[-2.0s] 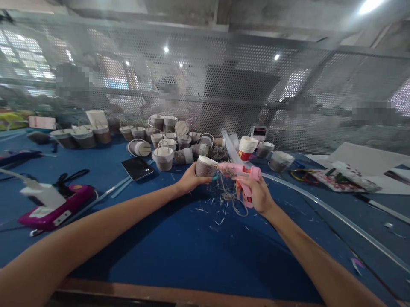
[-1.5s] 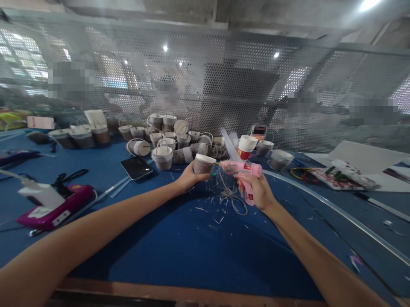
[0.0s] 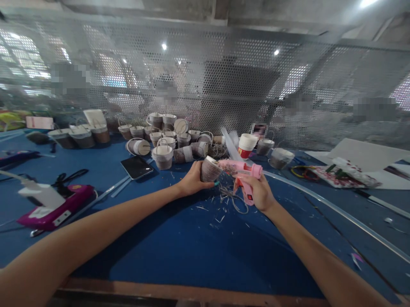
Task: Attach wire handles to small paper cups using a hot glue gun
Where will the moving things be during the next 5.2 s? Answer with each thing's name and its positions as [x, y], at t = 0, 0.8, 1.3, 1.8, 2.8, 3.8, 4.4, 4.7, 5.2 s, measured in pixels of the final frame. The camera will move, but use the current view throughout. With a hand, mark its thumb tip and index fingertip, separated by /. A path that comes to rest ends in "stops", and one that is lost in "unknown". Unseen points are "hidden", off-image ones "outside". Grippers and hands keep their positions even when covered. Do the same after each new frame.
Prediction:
twine-wrapped paper cup: [210, 170] [210, 168] [209, 165] [207, 164] [211, 167] [210, 166] [207, 165] [206, 164] [202, 157]
pink hot glue gun: [245, 175] [246, 174] [248, 174] [249, 173] [247, 175] [249, 174] [247, 175] [248, 175] [266, 172]
left hand: [214, 185]/[208, 164] [213, 181]/[207, 165] [212, 179]/[204, 164] [212, 177]/[203, 164] [201, 177]/[206, 159] [201, 175]/[203, 158] [202, 175]/[199, 157] [203, 174]/[198, 156] [208, 169]/[200, 157]
right hand: [239, 176]/[233, 179] [240, 176]/[237, 183] [242, 175]/[238, 180] [243, 173]/[239, 176] [238, 176]/[233, 178] [240, 176]/[235, 179] [240, 177]/[235, 181] [239, 177]/[235, 181] [266, 178]/[273, 176]

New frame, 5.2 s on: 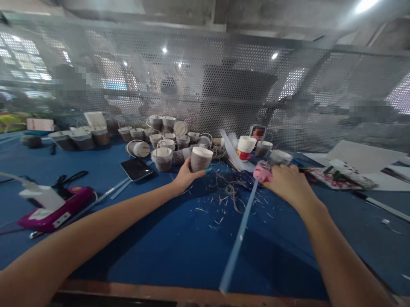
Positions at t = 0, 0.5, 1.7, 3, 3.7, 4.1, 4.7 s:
twine-wrapped paper cup: [201, 159] [204, 161] [201, 163] [209, 168] stops
pink hot glue gun: [263, 173] [278, 192] stops
left hand: [206, 171]/[199, 159] [202, 176]/[204, 165] [193, 172]/[208, 168] [212, 181]/[209, 169] [210, 180]/[210, 169] [215, 182]/[210, 168] [211, 181]/[211, 171]
right hand: [264, 180]/[271, 178] [230, 178]/[231, 166] [230, 174]/[229, 189] [231, 172]/[228, 186] [231, 173]/[228, 185] [226, 176]/[225, 187] [224, 179]/[222, 188]

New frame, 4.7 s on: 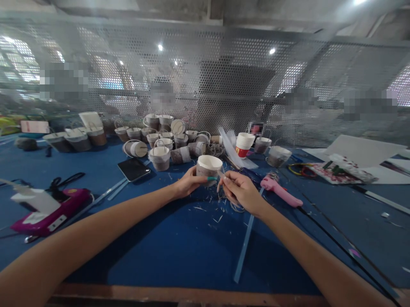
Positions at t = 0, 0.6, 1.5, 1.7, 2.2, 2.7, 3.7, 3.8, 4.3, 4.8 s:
twine-wrapped paper cup: [209, 167] [208, 167] [207, 167] [210, 168] [209, 168] [208, 168] [206, 167] [206, 168] [206, 166] [191, 156]
loose length of twine: [227, 191] [227, 191] [222, 186] [221, 185] [220, 184] [218, 183] [216, 183] [217, 183] [216, 183] [230, 191]
left hand: [209, 179]/[210, 169] [210, 179]/[209, 166] [215, 184]/[210, 167] [210, 182]/[209, 166] [214, 184]/[210, 168] [215, 185]/[208, 164] [215, 182]/[208, 166] [216, 183]/[208, 166] [213, 180]/[207, 166] [200, 169]/[191, 153]
right hand: [222, 177]/[221, 187] [221, 177]/[220, 187] [219, 179]/[217, 188] [219, 177]/[218, 187] [218, 178]/[217, 187] [216, 180]/[215, 188] [215, 182]/[214, 190] [215, 182]/[213, 191] [213, 182]/[212, 193] [253, 166]/[243, 153]

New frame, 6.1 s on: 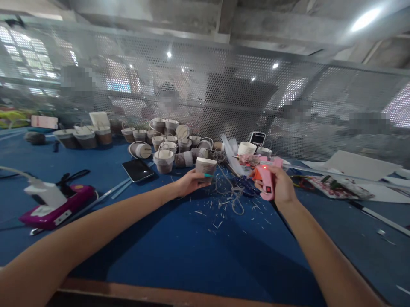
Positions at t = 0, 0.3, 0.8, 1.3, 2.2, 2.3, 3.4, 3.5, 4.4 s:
twine-wrapped paper cup: [205, 168] [209, 172] [210, 175] [209, 173] [207, 169] [207, 169] [206, 171] [205, 171] [209, 173]
pink hot glue gun: [266, 176] [250, 177] [245, 181] [246, 181] [249, 179] [249, 179] [276, 199] stops
loose length of twine: [231, 196] [231, 196] [231, 196] [231, 196] [231, 196] [231, 196] [227, 188] stops
left hand: [205, 176]/[207, 169] [214, 183]/[210, 171] [214, 187]/[209, 174] [215, 184]/[211, 171] [211, 177]/[209, 169] [211, 177]/[209, 169] [210, 185]/[213, 173] stops
right hand: [264, 166]/[258, 171] [250, 174]/[244, 188] [239, 179]/[236, 190] [241, 179]/[239, 190] [245, 177]/[246, 190] [245, 176]/[246, 189] [224, 186]/[225, 182] [226, 181]/[225, 189] [224, 183]/[222, 190]

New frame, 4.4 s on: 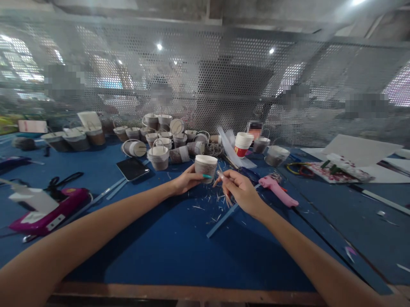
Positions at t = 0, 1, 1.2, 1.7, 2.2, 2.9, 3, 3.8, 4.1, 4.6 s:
left hand: [205, 178]/[207, 167] [206, 177]/[209, 169] [209, 179]/[208, 167] [209, 180]/[207, 164] [210, 183]/[209, 168] [207, 180]/[205, 163] [206, 181]/[206, 164] [212, 186]/[207, 164] [209, 187]/[210, 168] [213, 187]/[211, 169]
right hand: [220, 176]/[219, 183] [218, 178]/[216, 183] [218, 178]/[215, 184] [217, 179]/[213, 184] [217, 178]/[213, 183] [217, 178]/[214, 183] [217, 179]/[214, 183] [215, 180]/[211, 186] stops

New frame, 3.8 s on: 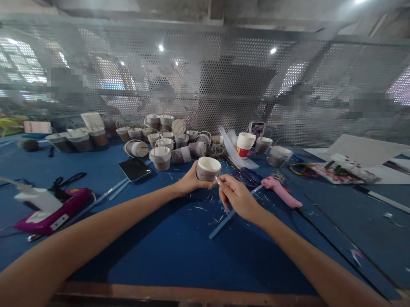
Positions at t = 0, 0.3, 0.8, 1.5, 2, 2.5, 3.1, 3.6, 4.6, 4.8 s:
twine-wrapped paper cup: [208, 169] [209, 170] [207, 169] [210, 168] [210, 171] [212, 168] [210, 169] [210, 170] [196, 158] [198, 162]
left hand: [214, 186]/[208, 164] [211, 187]/[212, 169] [215, 187]/[213, 169] [213, 186]/[212, 167] [217, 187]/[212, 168] [214, 182]/[211, 165] [217, 183]/[208, 166] [216, 184]/[207, 168] [197, 166]/[200, 160] [194, 168]/[204, 161]
right hand: [217, 181]/[214, 186] [217, 181]/[214, 187] [217, 182]/[213, 187] [217, 181]/[213, 187] [216, 182]/[212, 188] [217, 182]/[213, 188] [216, 182]/[212, 188] [217, 181]/[218, 191] [263, 176]/[279, 167] [263, 187]/[279, 173]

